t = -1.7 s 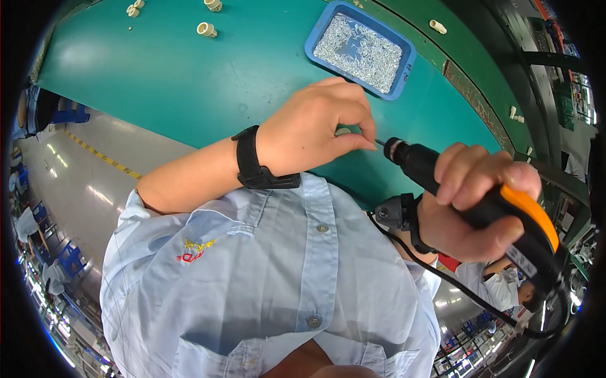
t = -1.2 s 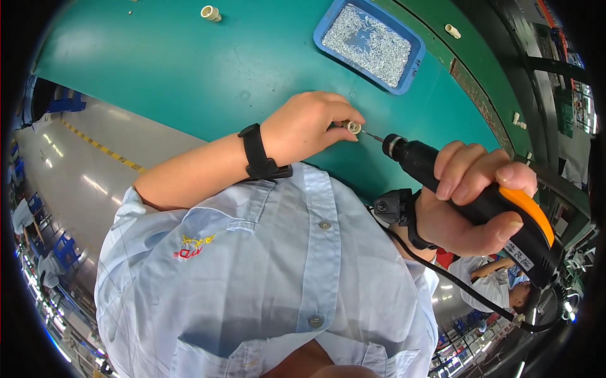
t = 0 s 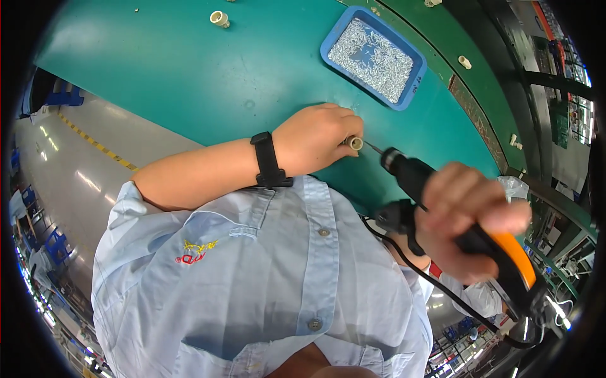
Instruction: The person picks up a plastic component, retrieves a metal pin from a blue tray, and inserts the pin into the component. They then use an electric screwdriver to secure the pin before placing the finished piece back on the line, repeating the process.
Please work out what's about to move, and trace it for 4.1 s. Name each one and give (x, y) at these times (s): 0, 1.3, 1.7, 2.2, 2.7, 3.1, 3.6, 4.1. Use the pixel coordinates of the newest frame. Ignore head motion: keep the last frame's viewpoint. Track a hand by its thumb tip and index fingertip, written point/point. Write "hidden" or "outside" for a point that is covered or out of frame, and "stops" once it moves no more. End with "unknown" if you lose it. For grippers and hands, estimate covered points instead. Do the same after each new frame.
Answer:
black and orange electric screwdriver: (464, 219) (504, 237) (479, 223) (468, 215) (453, 190) (446, 174) (493, 227) (487, 209)
cream plastic socket component: (354, 143) (358, 146) (355, 143) (351, 140) (352, 137) (347, 134) (375, 61) outside
left hand: (349, 152)/(356, 139) (375, 146)/(381, 141) (356, 151)/(361, 142) (345, 154)/(358, 140) (350, 150)/(355, 138) (348, 151)/(354, 140) (376, 95)/(379, 76) outside
right hand: (481, 266)/(486, 200) (519, 295)/(532, 231) (513, 284)/(515, 220) (493, 264)/(495, 190) (469, 214)/(458, 155) (461, 191)/(443, 145) (519, 277)/(523, 232) (507, 225)/(499, 195)

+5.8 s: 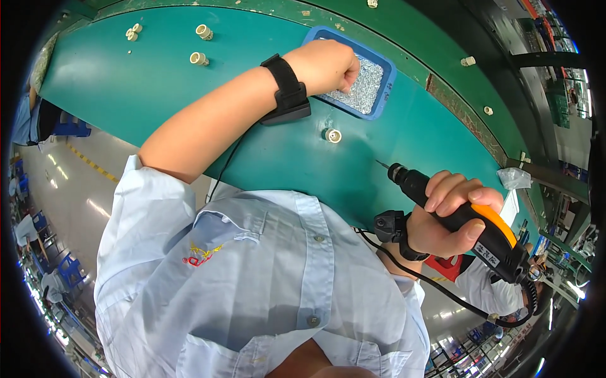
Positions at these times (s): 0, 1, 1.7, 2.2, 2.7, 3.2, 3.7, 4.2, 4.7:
black and orange electric screwdriver: (457, 215) (456, 210) (455, 209) (438, 221) (446, 180) (445, 150) (434, 138) (423, 142) (416, 148)
left hand: (345, 86)/(342, 83) (352, 74)/(353, 70) (338, 145)/(345, 138) (334, 166)/(336, 157) (338, 149)/(345, 129) (339, 147)/(347, 133) (336, 148)/(344, 132) (338, 151)/(344, 137) (339, 151)/(344, 139)
right hand: (482, 235)/(476, 193) (487, 230)/(477, 186) (498, 270)/(500, 180) (489, 283)/(476, 208) (501, 224)/(480, 142) (453, 139)/(440, 104) (439, 122)/(418, 98) (419, 118)/(404, 102) (406, 123)/(395, 106)

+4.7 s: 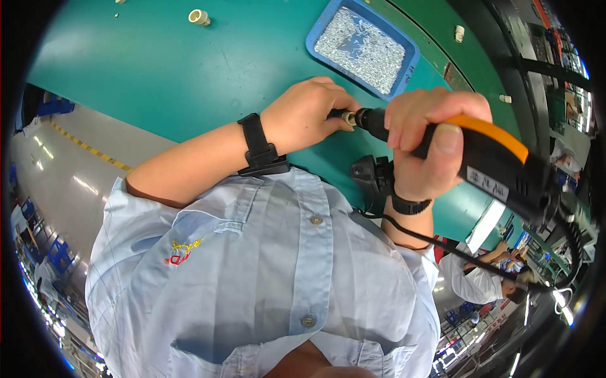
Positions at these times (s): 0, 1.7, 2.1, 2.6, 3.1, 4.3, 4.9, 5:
black and orange electric screwdriver: (456, 154) (470, 217) (480, 212) (493, 214) (473, 232) (457, 184) (458, 167) (477, 205)
cream plastic socket component: (349, 118) (343, 119) (343, 119) (343, 119) hidden (352, 117) (356, 117) (363, 105)
left hand: (347, 127)/(354, 114) (361, 38)/(364, 32) (359, 47)/(358, 39) (372, 77)/(381, 67) (351, 138)/(349, 127) (350, 131)/(355, 115) (353, 126)/(358, 111) (363, 108)/(367, 91)
right hand: (455, 129)/(436, 101) (481, 247)/(488, 192) (494, 241)/(494, 187) (513, 260)/(519, 186) (501, 297)/(511, 234) (477, 200)/(463, 138) (478, 197)/(471, 142) (509, 256)/(516, 196)

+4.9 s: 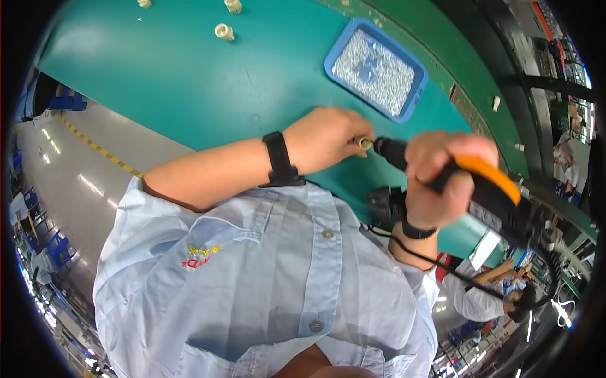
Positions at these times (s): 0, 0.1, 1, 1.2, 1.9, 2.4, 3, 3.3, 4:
black and orange electric screwdriver: (459, 183) (477, 218) (486, 244) (488, 243) (484, 233) (480, 228) (488, 242) (492, 237) (487, 233)
cream plastic socket component: (364, 143) (372, 131) outside stops
cream plastic socket component: hidden hidden outside outside (349, 146) (349, 146) (349, 146) (349, 146) hidden
left hand: (363, 150)/(369, 136) (373, 133)/(378, 117) outside outside (354, 149)/(364, 137) (376, 92)/(379, 86) (368, 92)/(374, 84) (378, 74)/(386, 71) (364, 159)/(370, 151)
right hand: (477, 209)/(471, 161) (508, 263)/(513, 209) (502, 258)/(499, 226) (504, 255)/(502, 224) (501, 252)/(500, 216) (499, 252)/(499, 215) (486, 238)/(485, 208) (490, 225)/(488, 199) (523, 296)/(528, 230)

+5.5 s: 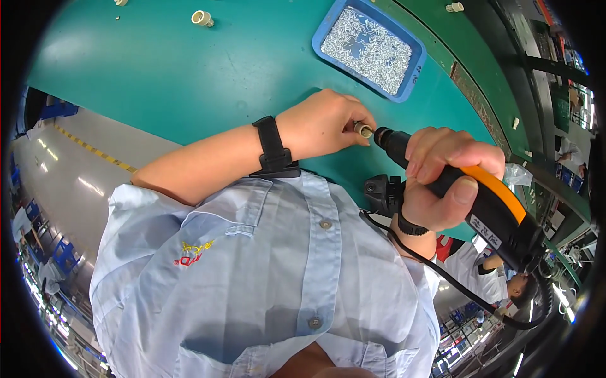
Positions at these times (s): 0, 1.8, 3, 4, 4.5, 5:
black and orange electric screwdriver: (462, 189) (487, 222) (483, 247) (477, 212) (479, 219) (475, 204)
cream plastic socket component: (364, 130) (370, 154) (370, 154) (374, 140) stops
left hand: (362, 141)/(371, 130) (382, 58)/(380, 53) (380, 158)/(389, 152) (361, 142)/(375, 130) (362, 143)/(380, 129) (366, 142)/(376, 132)
right hand: (473, 197)/(458, 151) (513, 262)/(521, 210) (507, 290)/(516, 239) (501, 221)/(491, 167) (500, 236)/(494, 180) (485, 200)/(482, 158)

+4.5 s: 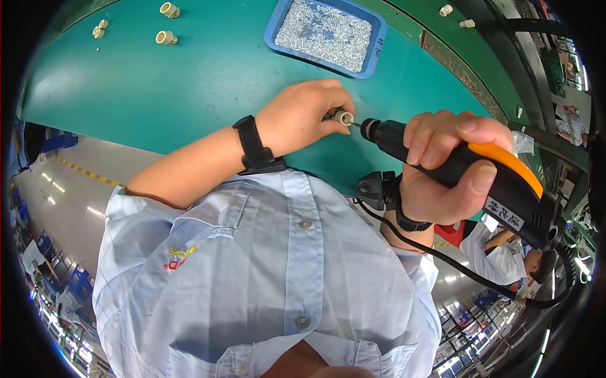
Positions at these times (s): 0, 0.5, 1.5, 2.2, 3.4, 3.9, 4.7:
black and orange electric screwdriver: (461, 170) (451, 153) (487, 208) (488, 160) (484, 143) (489, 142) (507, 217)
cream plastic socket component: (345, 118) (343, 118) outside outside stops
cream plastic socket component: hidden hidden outside outside (314, 97) (314, 97) hidden
left hand: (336, 128)/(352, 110) (340, 126)/(349, 114) outside outside (307, 54)/(320, 38) (327, 33)/(333, 28) (337, 112)/(342, 106)
right hand: (492, 185)/(470, 122) (458, 141)/(448, 100) (510, 233)/(505, 185) (474, 137)/(479, 126) (463, 123)/(474, 116) (471, 123)/(481, 115) (541, 290)/(552, 199)

